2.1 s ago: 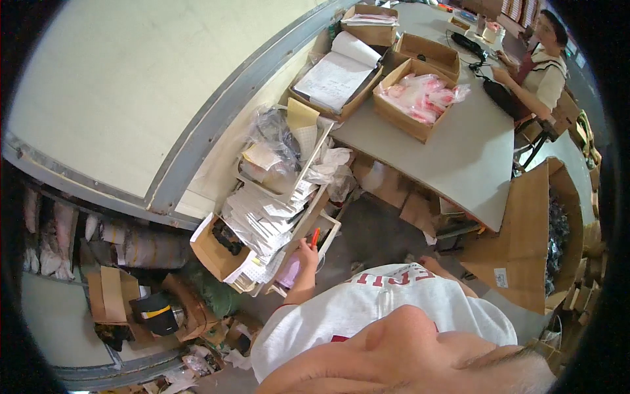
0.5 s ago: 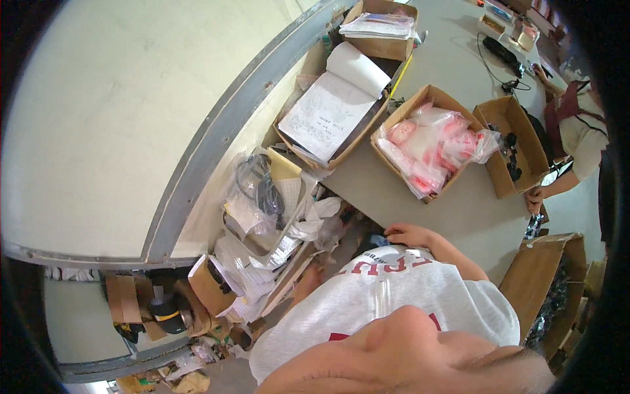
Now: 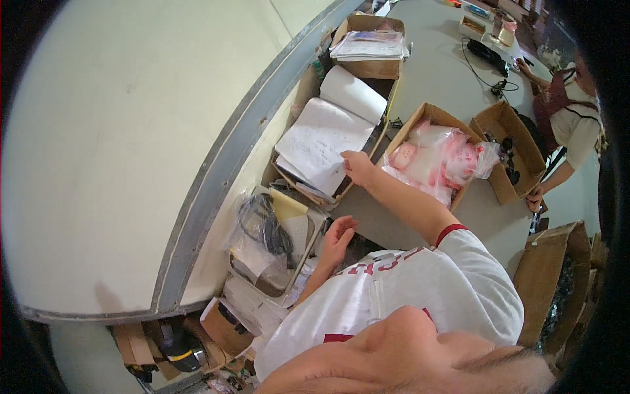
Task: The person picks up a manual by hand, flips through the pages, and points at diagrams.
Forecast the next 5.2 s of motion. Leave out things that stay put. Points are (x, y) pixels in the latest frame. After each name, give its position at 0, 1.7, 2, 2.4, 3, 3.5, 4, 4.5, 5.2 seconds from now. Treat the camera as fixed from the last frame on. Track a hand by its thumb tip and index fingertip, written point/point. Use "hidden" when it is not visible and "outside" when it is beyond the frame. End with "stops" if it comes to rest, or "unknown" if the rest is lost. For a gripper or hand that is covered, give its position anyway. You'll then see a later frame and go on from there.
white paper manual with blue backing: (330, 136) (443, 183) (442, 185) (442, 187) (441, 184) (440, 186) (439, 185) (436, 181) (444, 188)
left hand: (351, 229)/(350, 218) (403, 246)/(415, 225) (406, 235)/(406, 231) (390, 198)/(383, 202) (408, 241)/(416, 227) (379, 178)/(374, 172) (391, 179)/(380, 156) (427, 164)/(433, 143) (414, 138)/(411, 133)
right hand: (340, 153)/(343, 155) (476, 220)/(479, 211) (478, 225)/(479, 217) (461, 248)/(466, 222) (460, 233)/(478, 208) (459, 246)/(467, 218) (457, 240)/(469, 213) (458, 239)/(469, 215) (479, 229)/(484, 220)

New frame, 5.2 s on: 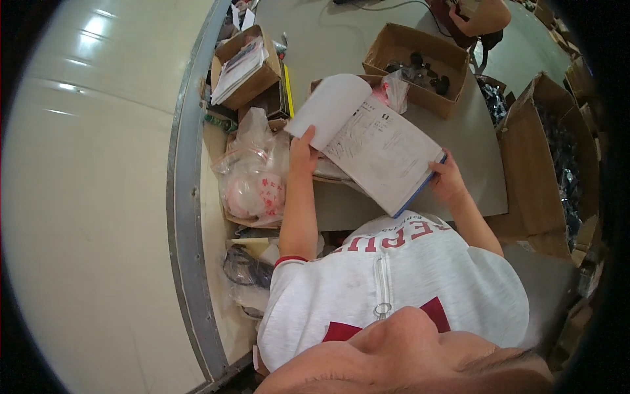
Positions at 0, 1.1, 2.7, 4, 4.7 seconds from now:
white paper manual with blue backing: (372, 146) (348, 131) stops
left hand: (312, 126)/(311, 121) (245, 272)/(217, 272) (351, 221)/(321, 227) (379, 199)/(369, 172) (379, 199)/(369, 173)
right hand: (432, 158)/(434, 145) (312, 232)/(298, 235) (310, 233)/(308, 231) (370, 173)/(371, 153) (369, 171)/(370, 154)

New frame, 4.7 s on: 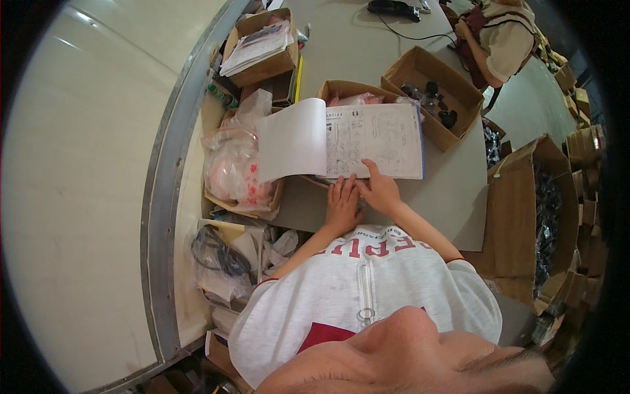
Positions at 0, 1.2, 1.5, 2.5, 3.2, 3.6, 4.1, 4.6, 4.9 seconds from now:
right hand: (360, 183)/(365, 166) (359, 185)/(361, 173) (359, 184)/(361, 172) (359, 185)/(364, 168) (361, 190)/(360, 184) stops

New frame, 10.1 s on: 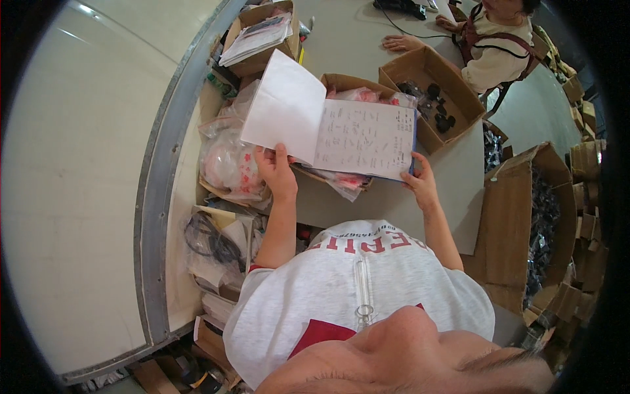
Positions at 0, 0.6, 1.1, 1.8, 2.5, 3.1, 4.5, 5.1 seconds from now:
white paper manual with blue backing: (346, 134) (348, 137) (350, 135) (348, 136) (349, 136) (350, 135) (334, 137) (342, 139)
left hand: (278, 144)/(277, 139) (358, 167)/(356, 161) (305, 140)/(303, 141) (296, 142)/(300, 142) (297, 145)/(300, 144) (291, 142)/(297, 141) (264, 151)/(268, 152) (266, 151)/(271, 156)
right hand: (402, 174)/(412, 154) (395, 170)/(391, 170) (396, 172)/(397, 166) (396, 175)/(404, 157) (398, 177)/(406, 159) (442, 332)/(483, 333) (377, 185)/(367, 163) (515, 258)/(504, 265)

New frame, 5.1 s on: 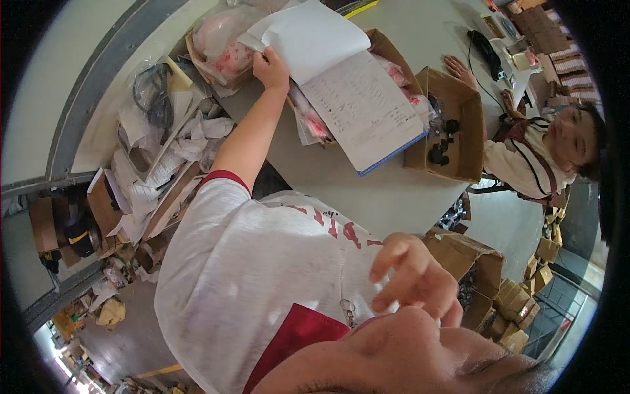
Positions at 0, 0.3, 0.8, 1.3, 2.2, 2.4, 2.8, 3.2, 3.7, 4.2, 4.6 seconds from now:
right hand: (423, 332)/(409, 330) (348, 145)/(342, 121) (364, 96)/(361, 77) (364, 96)/(363, 78) (365, 96)/(363, 78) (364, 104)/(363, 87) (363, 111)/(363, 96) (363, 110)/(363, 94) (363, 103)/(357, 77) stops

